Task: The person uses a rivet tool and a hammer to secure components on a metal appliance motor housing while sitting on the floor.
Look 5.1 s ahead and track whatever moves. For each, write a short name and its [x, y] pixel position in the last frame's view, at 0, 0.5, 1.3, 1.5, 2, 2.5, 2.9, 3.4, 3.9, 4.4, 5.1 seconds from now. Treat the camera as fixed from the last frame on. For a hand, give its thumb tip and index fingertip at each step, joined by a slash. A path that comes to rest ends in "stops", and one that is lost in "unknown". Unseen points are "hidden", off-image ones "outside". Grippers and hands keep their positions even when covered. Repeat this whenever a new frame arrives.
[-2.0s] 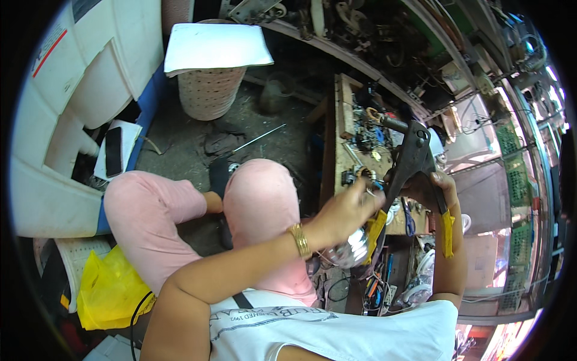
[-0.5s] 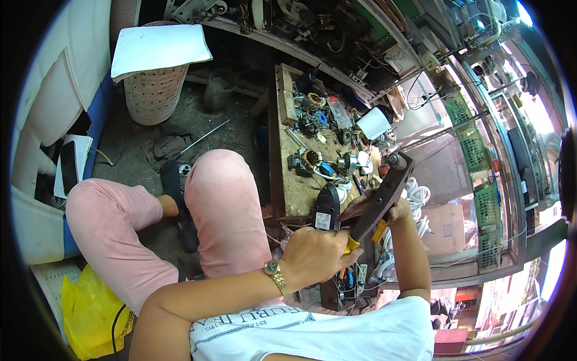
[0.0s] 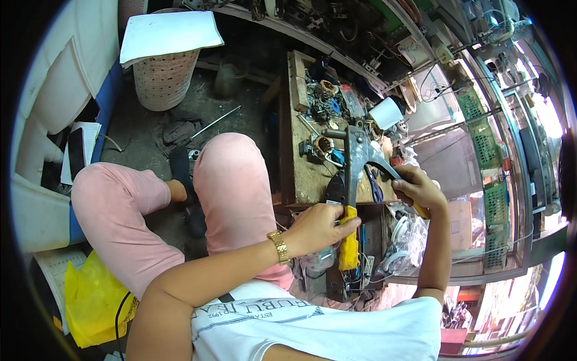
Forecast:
hand rivet gun with yellow grips: [358, 171] [355, 151] [377, 174] [385, 177] [389, 178] [392, 189] [403, 199] [399, 204] [400, 208] [382, 189] [379, 172]
left hand: [359, 221]/[343, 223] [351, 194]/[335, 199] [369, 228]/[349, 216] [371, 234]/[354, 220] [361, 240]/[349, 230] [366, 252]/[349, 242] [346, 163]/[348, 150] [357, 166]/[357, 160] [351, 159]/[347, 155] [381, 242]/[354, 242] [372, 213]/[353, 225]
right hand: [393, 185]/[389, 185] [392, 163]/[380, 157] [387, 196]/[376, 175] [397, 201]/[381, 179] [425, 186]/[397, 167] [410, 209]/[376, 186] [430, 225]/[396, 198] [425, 234]/[393, 199] [426, 237]/[397, 203] [392, 198]/[388, 175] [407, 167]/[402, 140]

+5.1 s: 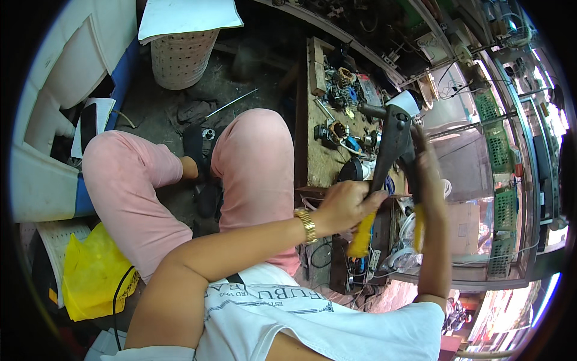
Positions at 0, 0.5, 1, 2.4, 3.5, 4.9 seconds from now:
hand rivet gun with yellow grips: [391, 155] [390, 154] [382, 146] [385, 120] [381, 111] outside
left hand: [382, 197]/[363, 209] [375, 196]/[359, 203] [381, 174]/[367, 188] [377, 161]/[403, 153] [393, 136]/[381, 106] [301, 1]/outside
right hand: [421, 151]/[416, 125] [457, 172]/[419, 140] [388, 192]/[408, 152] [394, 185]/[429, 130] [430, 149]/[433, 110] [390, 154]/[392, 150]

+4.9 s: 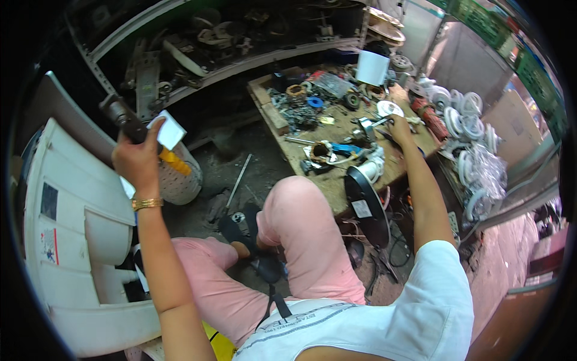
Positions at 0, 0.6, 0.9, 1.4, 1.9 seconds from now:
hand rivet gun with yellow grips: [137, 132] [144, 115] stops
small dark metal wrench: hidden hidden [425, 106] [210, 157] [183, 147]
left hand: [163, 118]/[144, 133] [175, 119]/[149, 138] [171, 119]/[146, 137] [171, 120]/[147, 137] [168, 123]/[145, 141]
right hand: [390, 122]/[388, 117] [379, 116]/[378, 113] [426, 105]/[430, 101] [184, 176]/[200, 141] [160, 168]/[173, 140]

